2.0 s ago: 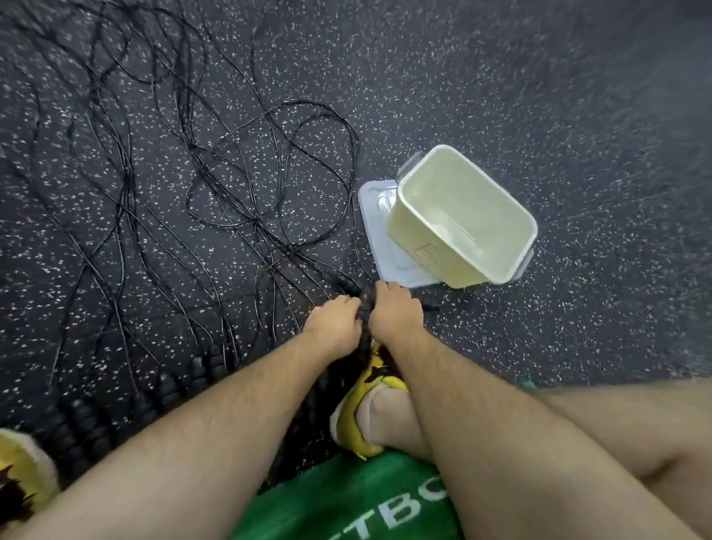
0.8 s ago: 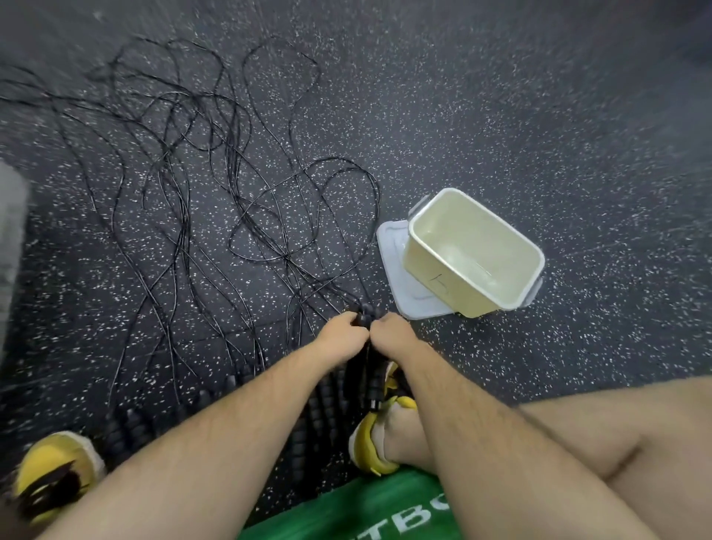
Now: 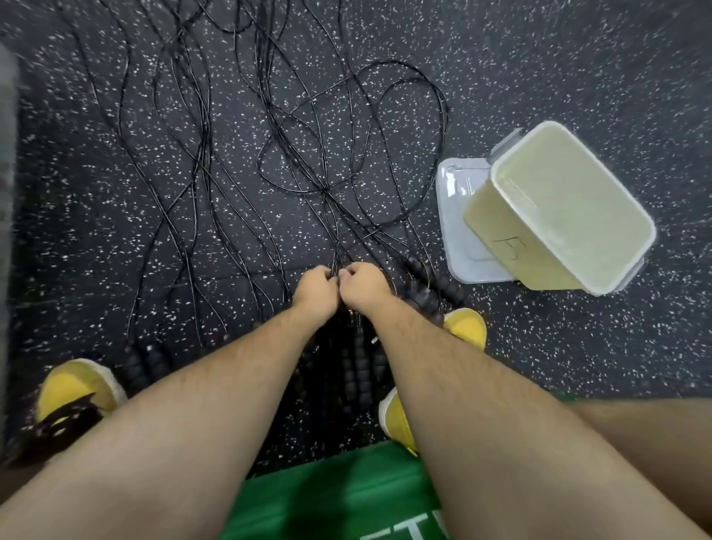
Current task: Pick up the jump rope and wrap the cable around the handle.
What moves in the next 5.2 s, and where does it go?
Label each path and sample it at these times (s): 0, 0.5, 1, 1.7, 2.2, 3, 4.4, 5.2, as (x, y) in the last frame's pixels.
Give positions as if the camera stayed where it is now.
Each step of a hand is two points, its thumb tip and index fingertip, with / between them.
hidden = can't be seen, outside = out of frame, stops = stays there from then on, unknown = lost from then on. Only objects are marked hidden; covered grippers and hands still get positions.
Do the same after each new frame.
black jump rope with foam handles: (337, 317) (325, 325) (195, 184) outside (17, 200) outside outside outside
left hand: (333, 277)/(333, 280) (334, 258)/(337, 272) outside unknown
right hand: (343, 272)/(341, 281) (329, 188)/(318, 203) unknown

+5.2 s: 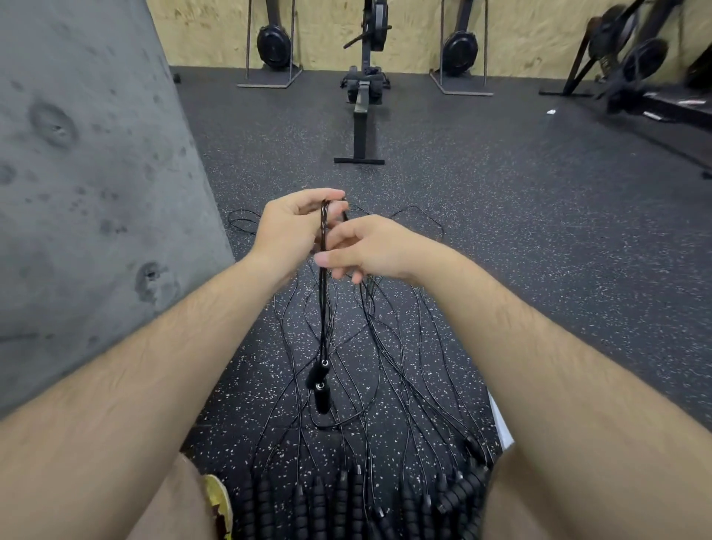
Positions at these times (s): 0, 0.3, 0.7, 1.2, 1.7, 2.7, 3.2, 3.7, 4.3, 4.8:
black jump rope with foam handles: (320, 379) (315, 373) (352, 333) (318, 320) (344, 296) (347, 276) (351, 281) (344, 242) (346, 251) (342, 234)
left hand: (340, 209)/(343, 197) (319, 223)/(327, 206) (323, 199)/(333, 207) (347, 255)/(346, 265) (346, 211)/(349, 223) (349, 251)/(346, 237) (360, 244)/(350, 238) (348, 213)/(342, 222) (354, 284)/(339, 232) (359, 264)/(327, 215)
right hand: (318, 260)/(326, 259) (333, 218)/(337, 232) (332, 259)/(332, 256) (349, 187)/(347, 205) (339, 240)/(347, 244) (352, 214)/(361, 231) (354, 218)/(357, 229) (340, 277)/(360, 214) (351, 279)/(353, 233) (350, 254)/(350, 216)

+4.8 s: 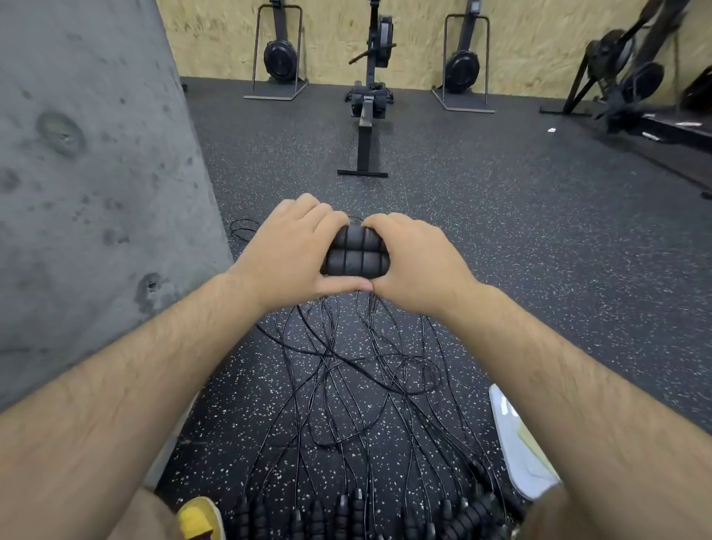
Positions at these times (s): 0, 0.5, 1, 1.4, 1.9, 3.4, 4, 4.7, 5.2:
black jump rope with foam handles: (355, 252) (337, 229) (318, 200) (295, 195) (326, 213) (323, 207) (368, 205) (369, 202) (335, 254)
left hand: (372, 284)/(338, 232) (345, 261)/(325, 203) (325, 232)/(305, 176) (298, 224)/(284, 165) (333, 244)/(315, 191) (334, 219)/(300, 228) (374, 225)/(362, 215) (368, 226)/(364, 196) (334, 276)/(345, 213)
right hand: (362, 273)/(363, 233) (349, 256)/(403, 169) (217, 290)/(213, 296) (320, 266)/(343, 289) (388, 282)/(419, 293) (446, 222)/(456, 237) (400, 286)/(389, 239) (278, 305)/(274, 296) (376, 261)/(381, 280)

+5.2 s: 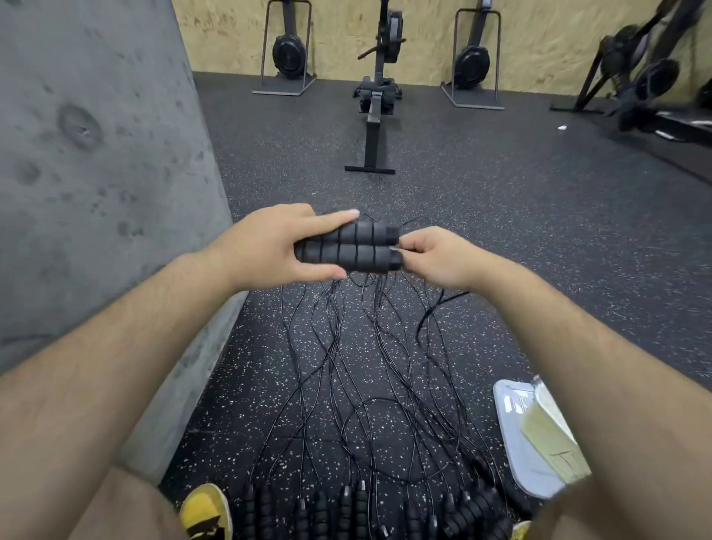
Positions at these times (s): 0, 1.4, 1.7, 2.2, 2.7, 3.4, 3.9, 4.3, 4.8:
black jump rope with foam handles: (345, 247) (356, 246) (356, 248) (356, 252) (362, 243) (362, 267) (362, 232) (337, 219) (327, 244)
left hand: (343, 269)/(355, 208) (352, 273)/(354, 215) (352, 277)/(355, 219) (351, 275)/(355, 221) (360, 273)/(340, 205) (364, 290)/(359, 237) (369, 257)/(352, 198) (339, 241)/(316, 190) (333, 268)/(311, 227)
right hand: (384, 256)/(389, 274) (386, 246)/(396, 257) (378, 240)/(387, 245) (370, 296)/(384, 227) (383, 274)/(406, 246) (406, 239)/(399, 246) (382, 248)/(377, 239) (357, 251)/(349, 280) (366, 266)/(378, 267)

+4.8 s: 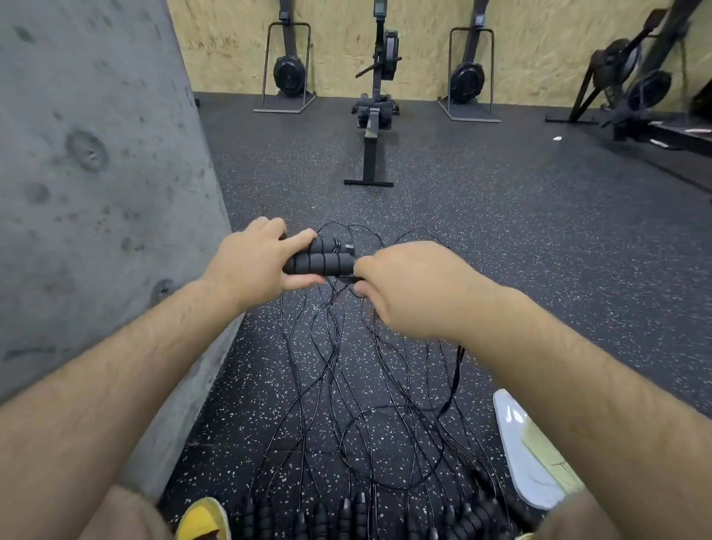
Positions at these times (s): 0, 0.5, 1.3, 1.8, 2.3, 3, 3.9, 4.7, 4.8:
black jump rope with foam handles: (318, 256) (366, 284) (354, 241) (347, 236) (335, 233) (369, 301) (338, 220) (335, 223) (339, 233)
left hand: (325, 279)/(305, 240) (366, 312)/(359, 254) (362, 265)/(341, 218) (349, 256)/(328, 210) (337, 257)/(312, 216) (371, 321)/(367, 275) (349, 241)/(322, 198) (340, 255)/(310, 220) (341, 262)/(314, 223)
right hand: (354, 276)/(366, 277) (409, 232)/(391, 235) (357, 267)/(351, 280) (359, 263)/(346, 280) (375, 273)/(364, 284) (384, 259)/(394, 262) (353, 249)/(340, 276) (360, 262)/(358, 289) (358, 268)/(364, 295)

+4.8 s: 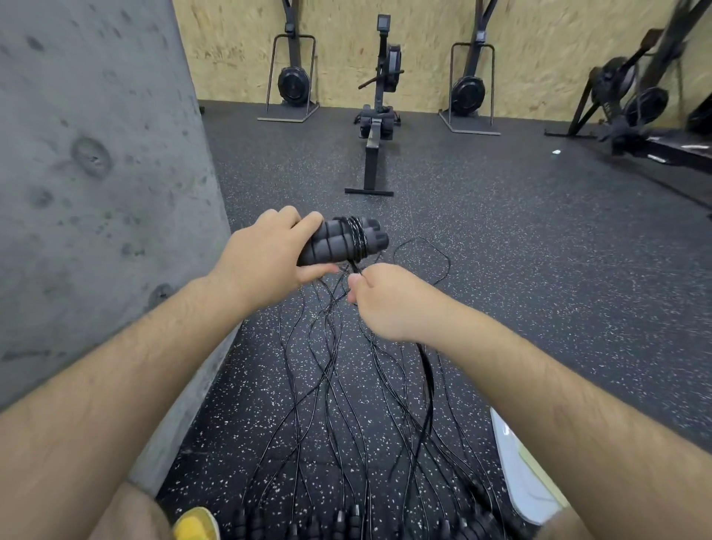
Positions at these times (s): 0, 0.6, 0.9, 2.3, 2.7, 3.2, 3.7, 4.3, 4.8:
black jump rope with foam handles: (338, 242) (370, 302) (384, 285) (330, 249) (332, 268) (381, 303) (350, 242) (332, 256) (366, 298)
left hand: (339, 270)/(314, 232) (363, 326)/(364, 269) (380, 319)/(380, 260) (314, 278)/(316, 229) (319, 294)/(325, 245) (358, 322)/(381, 276) (338, 274)/(336, 228) (318, 283)/(324, 237) (345, 318)/(367, 272)
right hand: (356, 277)/(361, 304) (387, 250)/(382, 257) (392, 260)/(378, 263) (347, 289)/(367, 312) (361, 277)/(372, 284) (393, 252)/(383, 260) (338, 283)/(329, 307) (344, 293)/(358, 300) (381, 253)/(365, 253)

